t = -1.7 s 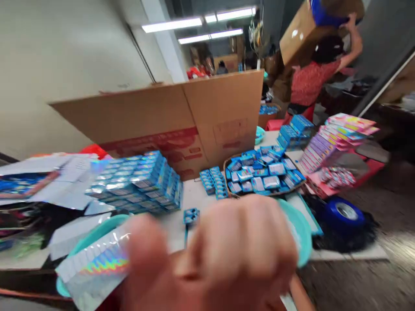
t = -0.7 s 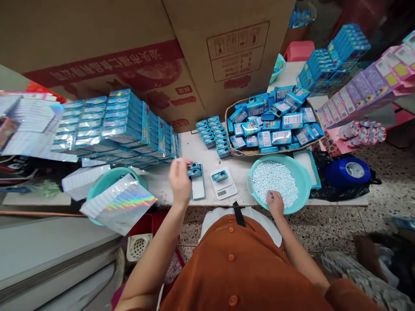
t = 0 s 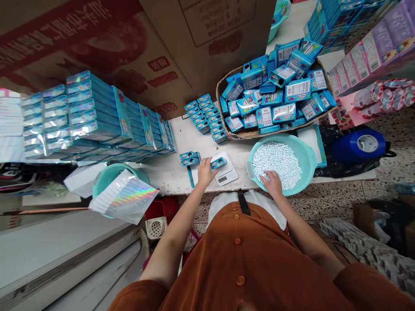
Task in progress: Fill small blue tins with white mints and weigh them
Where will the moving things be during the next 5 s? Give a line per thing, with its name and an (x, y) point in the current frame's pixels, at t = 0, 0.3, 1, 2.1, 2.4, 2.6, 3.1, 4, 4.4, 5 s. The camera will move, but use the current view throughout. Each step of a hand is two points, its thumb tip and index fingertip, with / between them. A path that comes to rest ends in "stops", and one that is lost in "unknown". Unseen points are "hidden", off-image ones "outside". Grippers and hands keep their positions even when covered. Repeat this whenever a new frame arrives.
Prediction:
left hand: (217, 169)/(213, 158) (212, 174)/(207, 166) (209, 173)/(207, 167) (206, 172)/(205, 167) (206, 174)/(205, 169) (204, 174)/(204, 169) (202, 178)/(202, 174) (199, 180)/(199, 176) (199, 180)/(199, 176) (219, 167)/(215, 158)
right hand: (262, 176)/(262, 172) (260, 171)/(258, 171) (234, 161)/(235, 161) (248, 169)/(251, 169) (248, 171)/(249, 171) (246, 171)/(246, 171) (226, 166)/(229, 165) (218, 162)/(217, 157) (217, 162)/(217, 156) (229, 170)/(229, 166)

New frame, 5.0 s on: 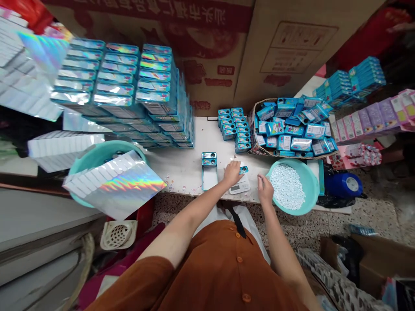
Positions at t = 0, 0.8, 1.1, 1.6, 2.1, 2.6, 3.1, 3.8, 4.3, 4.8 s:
small blue tin: (242, 170) (211, 170) stops
small blue tin: hidden hidden hidden (234, 134) (232, 133) (233, 147) (242, 174) stops
left hand: (243, 174)/(241, 165) (210, 174)/(212, 168) (210, 170)/(213, 162) (225, 158)/(222, 144) (229, 139)/(229, 137) (230, 153)/(231, 144) (240, 178)/(242, 169) (226, 194)/(224, 185) stops
right hand: (259, 179)/(257, 175) (218, 192)/(214, 187) (220, 194)/(215, 189) (237, 186)/(234, 184) (278, 192)/(273, 190) (279, 190)/(275, 189) (279, 193)/(275, 191) (278, 193)/(275, 190) (273, 191)/(273, 189) (273, 186)/(272, 185)

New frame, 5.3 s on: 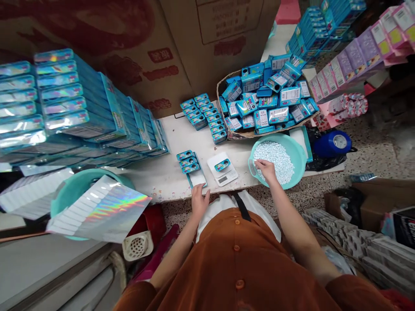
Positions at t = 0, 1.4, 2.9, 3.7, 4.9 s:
left hand: (209, 190)/(207, 184) (189, 207)/(186, 202) (187, 205)/(186, 201) (191, 203)/(189, 198) (185, 204)/(183, 200)
right hand: (255, 161)/(254, 162) (227, 163)/(225, 161) (259, 161)/(261, 159) (255, 158)/(255, 156) (227, 163)/(224, 161)

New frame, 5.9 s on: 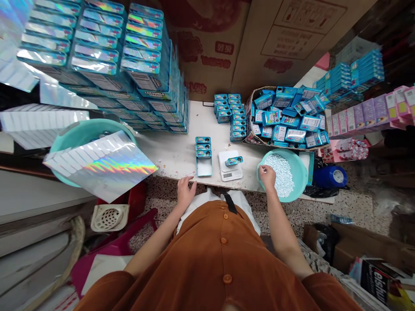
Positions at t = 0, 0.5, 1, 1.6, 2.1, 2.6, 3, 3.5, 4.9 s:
small blue tin: (234, 161) (234, 161) (237, 162) (203, 161) stops
small blue tin: hidden hidden hidden hidden hidden (230, 114) (227, 119) (233, 149) (233, 162)
left hand: (196, 182)/(195, 178) (207, 178)/(206, 173) (236, 166)/(240, 159) (204, 166)/(210, 159) (206, 162)/(209, 153) (225, 125)/(223, 112) (225, 126)/(227, 123) (230, 153)/(228, 146) (196, 201)/(195, 195)
right hand: (261, 168)/(259, 168) (267, 177)/(266, 175) (267, 182)/(265, 180) (266, 181)/(265, 179) (267, 183)/(266, 181) (272, 181)/(271, 179) (277, 186)/(276, 183) (275, 179)/(274, 176) (269, 187)/(269, 185)

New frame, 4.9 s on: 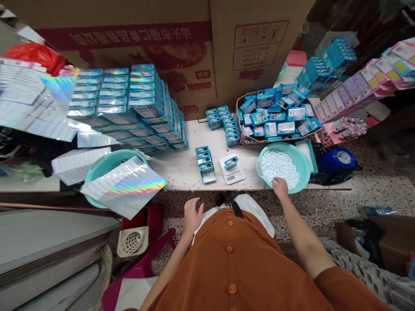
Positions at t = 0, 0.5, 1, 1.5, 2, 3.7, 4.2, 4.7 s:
small blue tin: (231, 162) (231, 162) (244, 157) (275, 162) (278, 168) (242, 161) (239, 161) (236, 161)
left hand: (202, 204)/(201, 199) (221, 180)/(218, 170) (242, 163)/(240, 157) (272, 167)/(274, 160) (276, 172)/(277, 165) (247, 162)/(243, 158) unknown
right hand: (273, 181)/(272, 179) (274, 178)/(272, 177) (284, 180)/(283, 178) (286, 180)/(283, 179) (286, 181)/(283, 179) (289, 180)/(285, 177) unknown

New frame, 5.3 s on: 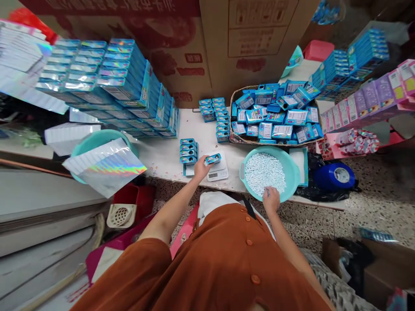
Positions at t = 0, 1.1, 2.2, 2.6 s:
small blue tin: (213, 159) (213, 159) (244, 159) (246, 168)
left hand: (213, 163)/(210, 157) (206, 192)/(204, 189) (245, 165)/(245, 157) (248, 172)/(249, 166)

